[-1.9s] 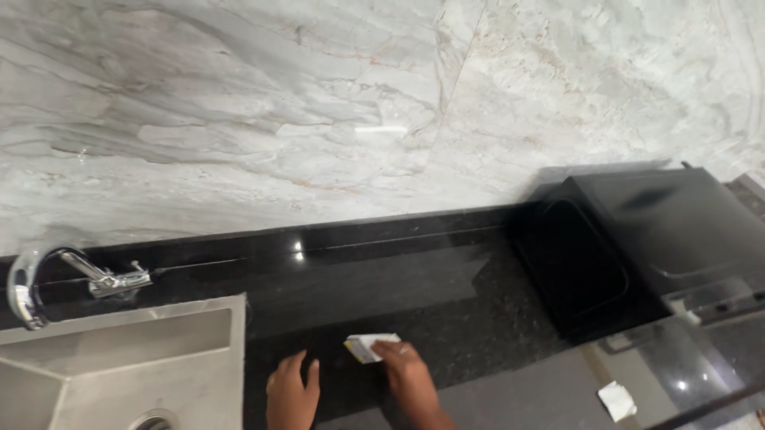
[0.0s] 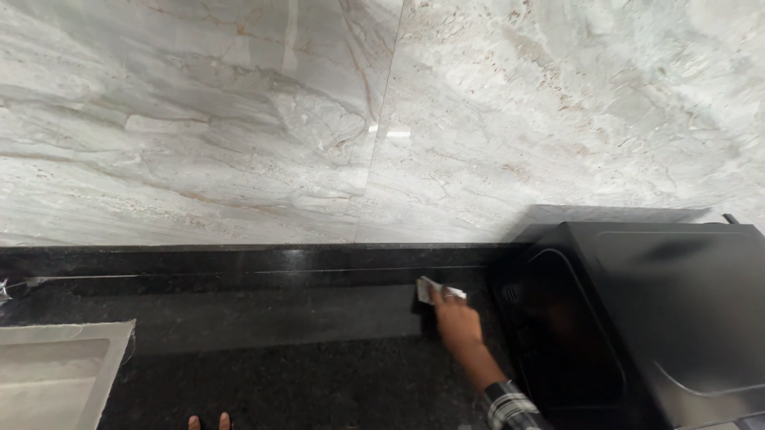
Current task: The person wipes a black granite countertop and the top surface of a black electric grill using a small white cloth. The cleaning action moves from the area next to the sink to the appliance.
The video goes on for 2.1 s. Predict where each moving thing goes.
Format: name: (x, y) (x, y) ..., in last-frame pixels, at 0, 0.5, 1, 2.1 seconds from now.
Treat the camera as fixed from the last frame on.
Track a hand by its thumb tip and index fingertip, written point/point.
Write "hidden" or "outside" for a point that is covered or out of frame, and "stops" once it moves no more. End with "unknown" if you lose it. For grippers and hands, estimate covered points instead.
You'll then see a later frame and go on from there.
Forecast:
white cloth with gray and yellow striped edge: (440, 293) (430, 324) (450, 363) outside
right hand: (446, 309)/(435, 284) (442, 340)/(421, 316) (461, 386)/(439, 353) outside/(467, 420)

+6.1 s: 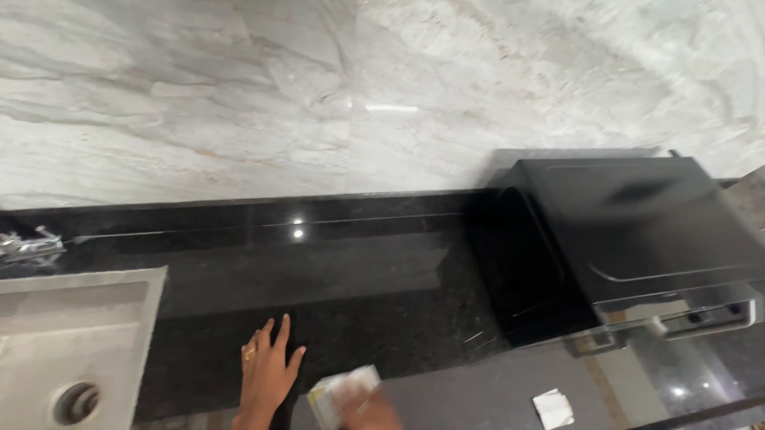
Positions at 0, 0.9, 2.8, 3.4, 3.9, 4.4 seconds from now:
white cloth with gray and yellow striped edge: (344, 395) (308, 351) (213, 285) (307, 285) (259, 321) (273, 349)
left hand: (301, 349)/(284, 318) (269, 354)/(258, 322) unknown
right hand: (376, 409)/(364, 383) (313, 367)/(300, 343) (206, 303)/(195, 285) (307, 305)/(294, 286) (259, 340)/(248, 321) (278, 376)/(262, 353)

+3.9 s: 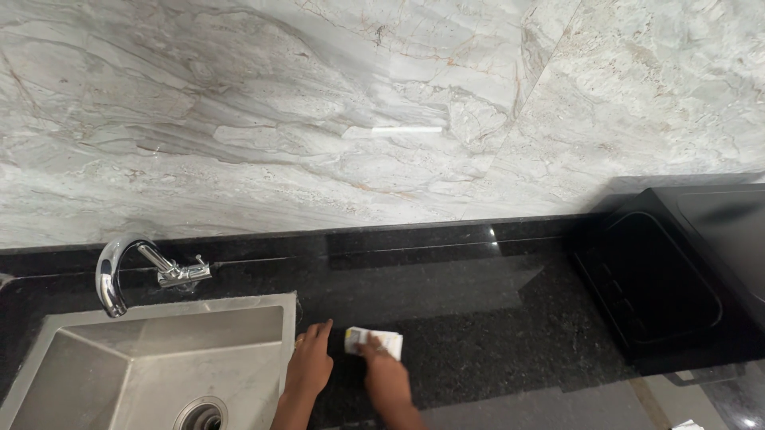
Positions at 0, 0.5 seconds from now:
white cloth with gray and yellow striped edge: (373, 344) (391, 372)
left hand: (320, 355)/(328, 320) (328, 368)/(335, 334)
right hand: (376, 363)/(362, 344) (400, 399)/(380, 377)

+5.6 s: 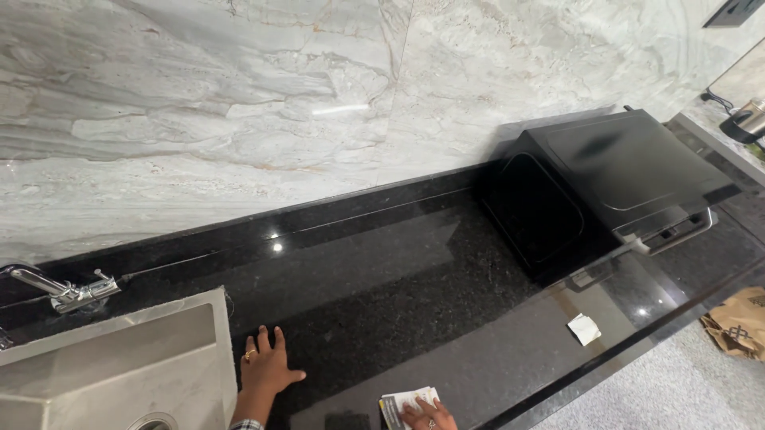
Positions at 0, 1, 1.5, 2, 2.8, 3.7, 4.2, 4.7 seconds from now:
white cloth with gray and yellow striped edge: (410, 407) (487, 346) (621, 186) (603, 162) (576, 133) (641, 117) (644, 142) (663, 135)
left hand: (303, 378)/(279, 329) (464, 327)/(447, 303) (516, 275)/(499, 256) (579, 175)/(551, 162) (570, 183)/(553, 167) (564, 177)/(544, 160) (573, 172)/(552, 158) (575, 170)/(553, 158)
right hand: (412, 423)/(404, 413) (488, 359)/(483, 354) (628, 202)/(618, 184) (614, 174)/(604, 157) (581, 146)/(561, 136) (647, 133)/(628, 118) (651, 153)/(631, 144) (666, 145)/(650, 136)

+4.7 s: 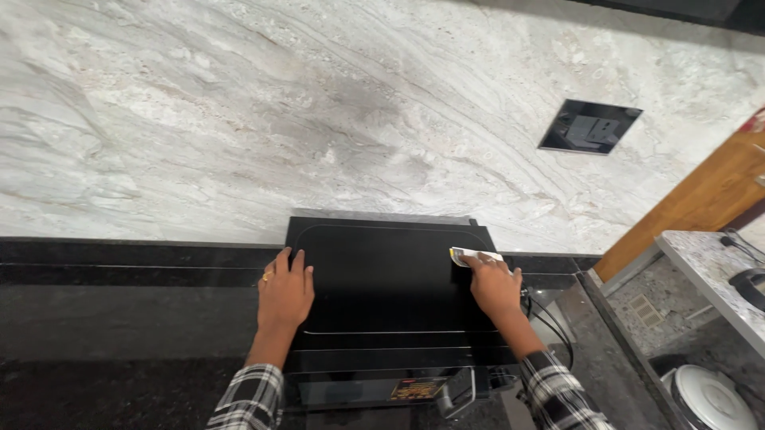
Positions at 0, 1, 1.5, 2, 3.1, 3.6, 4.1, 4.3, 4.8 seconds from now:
white cloth with gray and yellow striped edge: (476, 258) (466, 283) (455, 303) (488, 323) (521, 350) (484, 361) (464, 367) (388, 355) (395, 221)
left hand: (309, 269)/(299, 251) (310, 264)/(303, 248) (312, 263)/(305, 247) (310, 263)/(303, 247) (313, 266)/(305, 249) (314, 265)/(307, 249) (311, 266)/(304, 249) (303, 268)/(292, 247) (279, 264)/(270, 256)
right hand: (477, 271)/(464, 256) (466, 299)/(452, 280) (454, 319)/(442, 295) (487, 346)/(470, 318) (518, 368)/(503, 343) (484, 384)/(470, 351) (470, 388)/(454, 359) (397, 379)/(379, 354) (402, 232)/(396, 220)

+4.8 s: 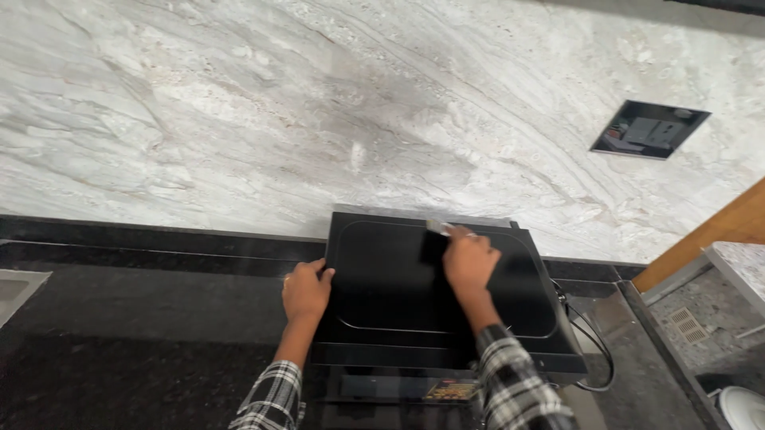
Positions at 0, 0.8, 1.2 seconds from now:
white cloth with gray and yellow striped edge: (448, 231) (365, 226) (357, 256)
right hand: (455, 242)/(448, 229) (366, 240)/(357, 228) (355, 266)/(355, 261)

